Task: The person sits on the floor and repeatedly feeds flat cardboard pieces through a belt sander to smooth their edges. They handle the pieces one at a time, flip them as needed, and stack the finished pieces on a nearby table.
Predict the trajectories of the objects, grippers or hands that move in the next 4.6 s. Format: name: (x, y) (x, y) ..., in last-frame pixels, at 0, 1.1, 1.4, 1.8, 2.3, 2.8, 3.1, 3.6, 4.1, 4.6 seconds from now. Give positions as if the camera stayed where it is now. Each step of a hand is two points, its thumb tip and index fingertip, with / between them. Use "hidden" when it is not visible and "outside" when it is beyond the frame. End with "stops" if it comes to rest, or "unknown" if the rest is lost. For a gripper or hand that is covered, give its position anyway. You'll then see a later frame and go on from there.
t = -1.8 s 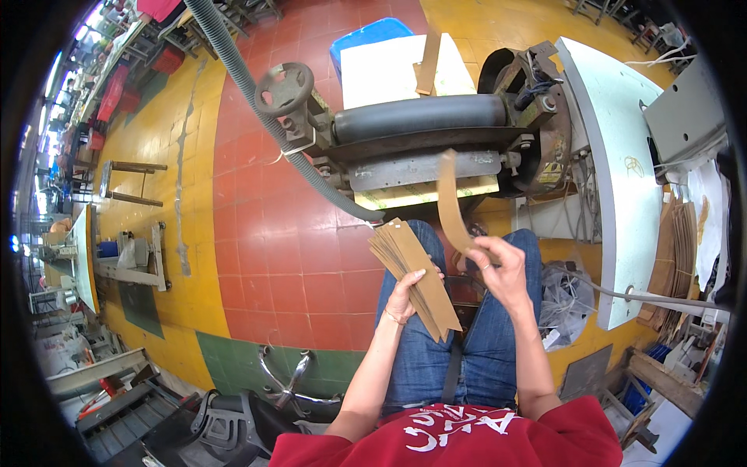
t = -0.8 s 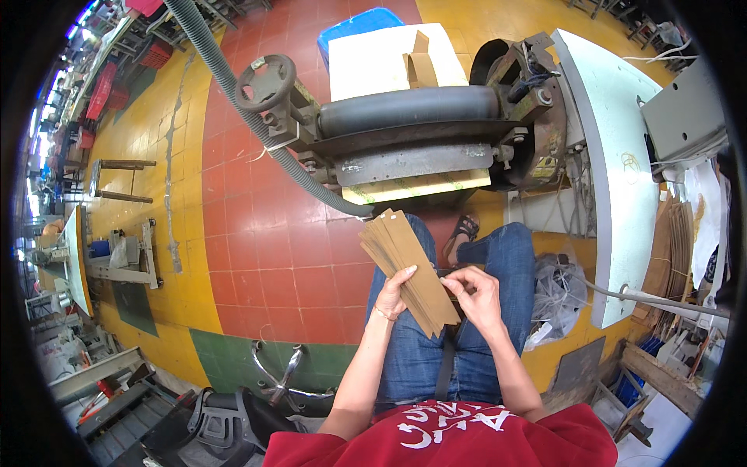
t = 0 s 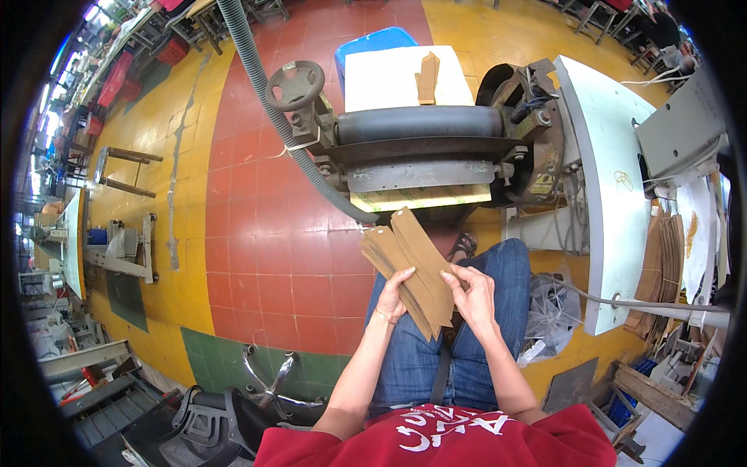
brown cardboard strip: (423, 251) (436, 96) hidden hidden hidden hidden hidden hidden hidden hidden
brown cardboard strip: hidden (423, 243) (442, 210) (437, 184) hidden hidden hidden hidden hidden hidden
brown cardboard strip: hidden hidden hidden hidden (411, 274) (448, 218) (441, 181) (441, 181) hidden hidden
brown cardboard strip: hidden hidden hidden hidden hidden hidden hidden (416, 260) (417, 239) (451, 202)
left hand: (409, 270)/(419, 261) (407, 272)/(418, 257) (400, 274)/(409, 256) (391, 267)/(404, 253) (398, 261)/(407, 253) (402, 266)/(418, 256) (407, 270)/(423, 260) (409, 265)/(419, 258) (404, 264)/(415, 257) (410, 267)/(420, 263)
right hand: (448, 275)/(449, 265) (451, 278)/(453, 272) (453, 242)/(453, 249) (445, 190)/(454, 189) (424, 290)/(433, 271) (451, 234)/(447, 231) (472, 202)/(478, 200) (442, 280)/(448, 266) (454, 264)/(455, 255) (457, 222)/(459, 214)

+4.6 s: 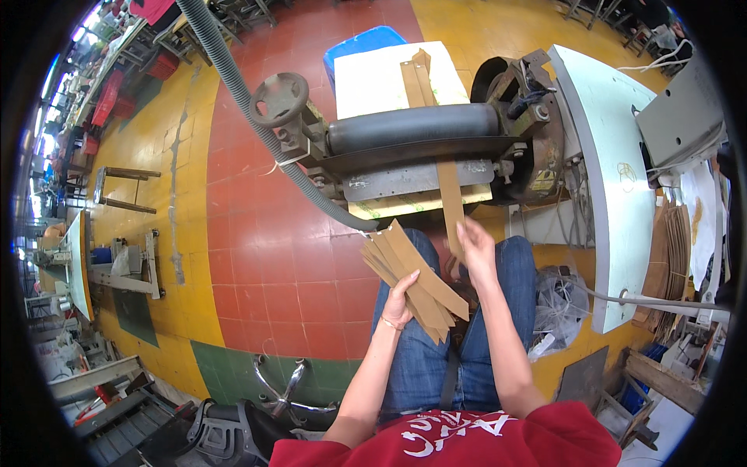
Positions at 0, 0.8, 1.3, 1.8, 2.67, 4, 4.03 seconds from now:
brown cardboard strip: (426, 274) (441, 206) (441, 176) (441, 176) hidden hidden hidden
brown cardboard strip: hidden hidden hidden (421, 273) (446, 218) hidden hidden
right hand: (459, 225)/(460, 215) (460, 234)/(458, 236) (450, 208)/(469, 203) (434, 295)/(444, 277) (455, 237)/(456, 232) (459, 216)/(464, 206) (459, 210)/(468, 201)

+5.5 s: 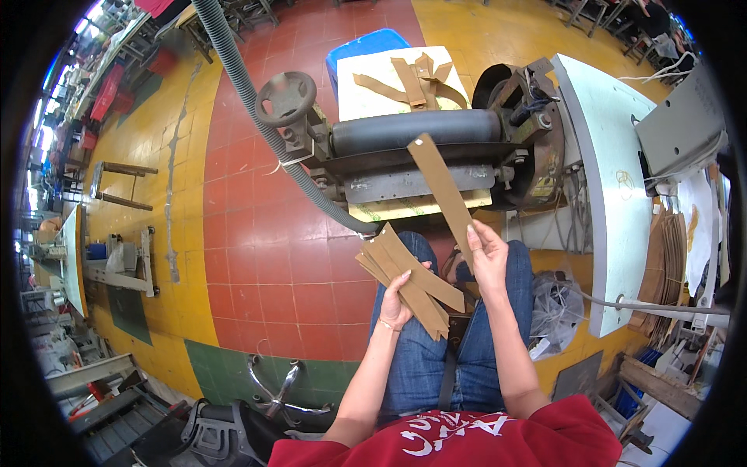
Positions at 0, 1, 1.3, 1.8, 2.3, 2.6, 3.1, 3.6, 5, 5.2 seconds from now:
brown cardboard strip: (446, 196) (413, 87) hidden hidden hidden hidden hidden hidden hidden hidden
brown cardboard strip: (418, 273) (417, 231) (445, 222) (427, 142) (409, 78) hidden hidden hidden hidden hidden
brown cardboard strip: hidden hidden hidden hidden (423, 262) (431, 220) (437, 203) hidden hidden hidden
left hand: (406, 273)/(414, 258) (407, 274)/(413, 261) (407, 274)/(414, 260) (405, 266)/(424, 256) (414, 261)/(429, 250) (407, 262)/(423, 254) (406, 271)/(424, 259) (411, 267)/(423, 263) (402, 262)/(426, 255) (395, 261)/(427, 255)
right hand: (469, 233)/(467, 224) (452, 264)/(454, 257) (459, 255)/(455, 261) (438, 237)/(443, 226) (444, 278)/(451, 271) (456, 238)/(461, 233) (444, 208)/(456, 198) (453, 285)/(454, 275) (458, 250)/(459, 243) (458, 236)/(453, 236)

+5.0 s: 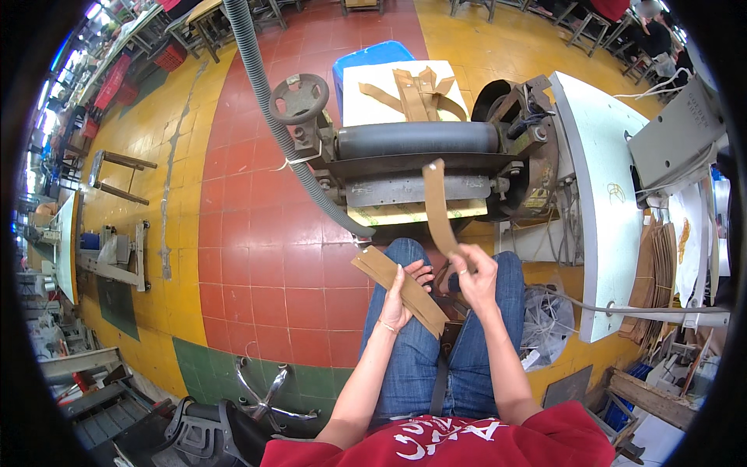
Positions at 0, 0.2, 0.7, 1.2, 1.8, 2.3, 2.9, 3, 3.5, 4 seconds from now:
brown cardboard strip: (438, 214) (444, 223) (440, 184) hidden hidden hidden hidden hidden hidden hidden
brown cardboard strip: hidden hidden (414, 281) (436, 210) (433, 189) hidden hidden hidden hidden hidden
brown cardboard strip: hidden hidden hidden hidden (417, 283) (430, 226) (437, 200) (437, 200) hidden hidden
brown cardboard strip: hidden hidden hidden hidden hidden hidden hidden hidden (414, 273) (441, 204)
left hand: (397, 267)/(421, 262) (391, 266)/(422, 262) (401, 266)/(422, 259) (384, 268)/(420, 257) (398, 263)/(422, 257) (394, 264)/(421, 259) (390, 264)/(422, 259) (389, 263)/(423, 258) (383, 264)/(414, 256) (375, 263)/(416, 255)
right hand: (453, 256)/(455, 250) (453, 243)/(449, 243) (433, 259)/(435, 251) (453, 250)/(455, 248) (450, 224)/(463, 217) (452, 252)/(454, 248) (470, 205)/(471, 206) (473, 223)/(467, 227) (441, 284)/(448, 281) (457, 240)/(457, 241)

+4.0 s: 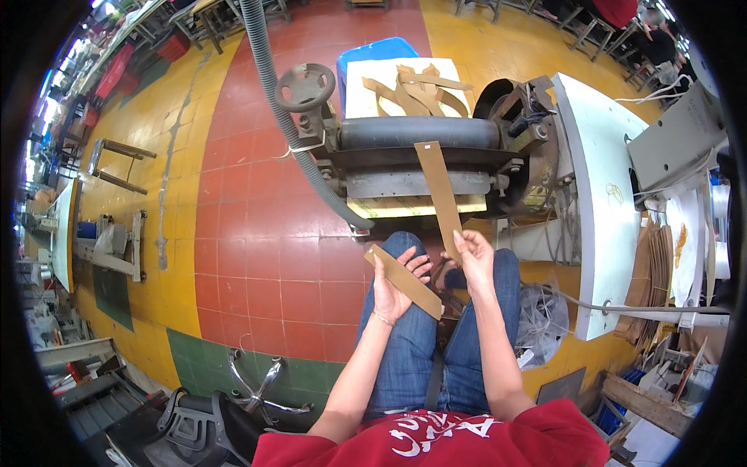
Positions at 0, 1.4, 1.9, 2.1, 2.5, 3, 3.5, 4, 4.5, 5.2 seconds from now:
brown cardboard strip: (404, 281) (439, 222) (434, 224) (435, 222) (434, 182) (434, 182) hidden hidden hidden hidden
left hand: (373, 256)/(414, 249) (365, 256)/(413, 245) (370, 254)/(415, 245) (370, 254)/(415, 245) (369, 254)/(414, 246) (386, 255)/(419, 249) (393, 258)/(423, 252) stops
right hand: (455, 235)/(456, 237) (457, 245)/(455, 245) (448, 248)/(439, 256) (451, 247)/(441, 255) (432, 226)/(442, 217) (435, 57)/(439, 50) (453, 103)/(457, 103) (400, 91)/(421, 67) (386, 124)/(406, 93) (405, 120)/(434, 87)

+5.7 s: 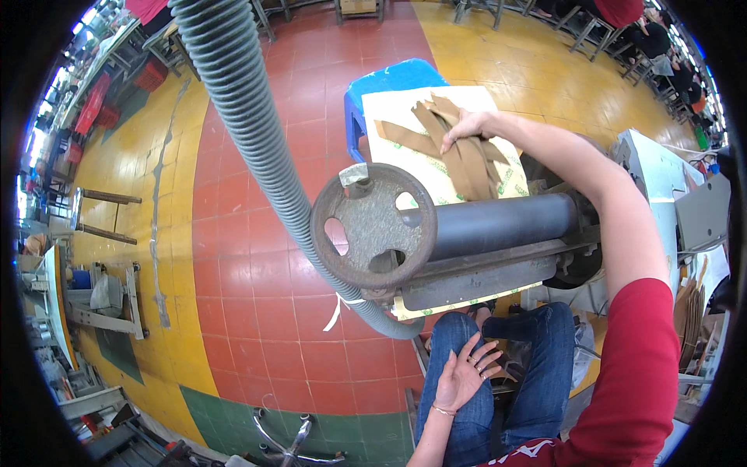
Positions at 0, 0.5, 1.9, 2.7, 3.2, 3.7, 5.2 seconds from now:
loose pile of brown cardboard strips: (459, 148) (492, 83) (497, 403) (504, 410) (534, 440) (508, 415) (541, 459)
right hand: (443, 151)/(449, 131) (474, 79)/(442, 50) (503, 425)/(502, 382) (507, 422)/(511, 408) outside/(519, 460) (501, 431)/(511, 410) outside/(544, 440)

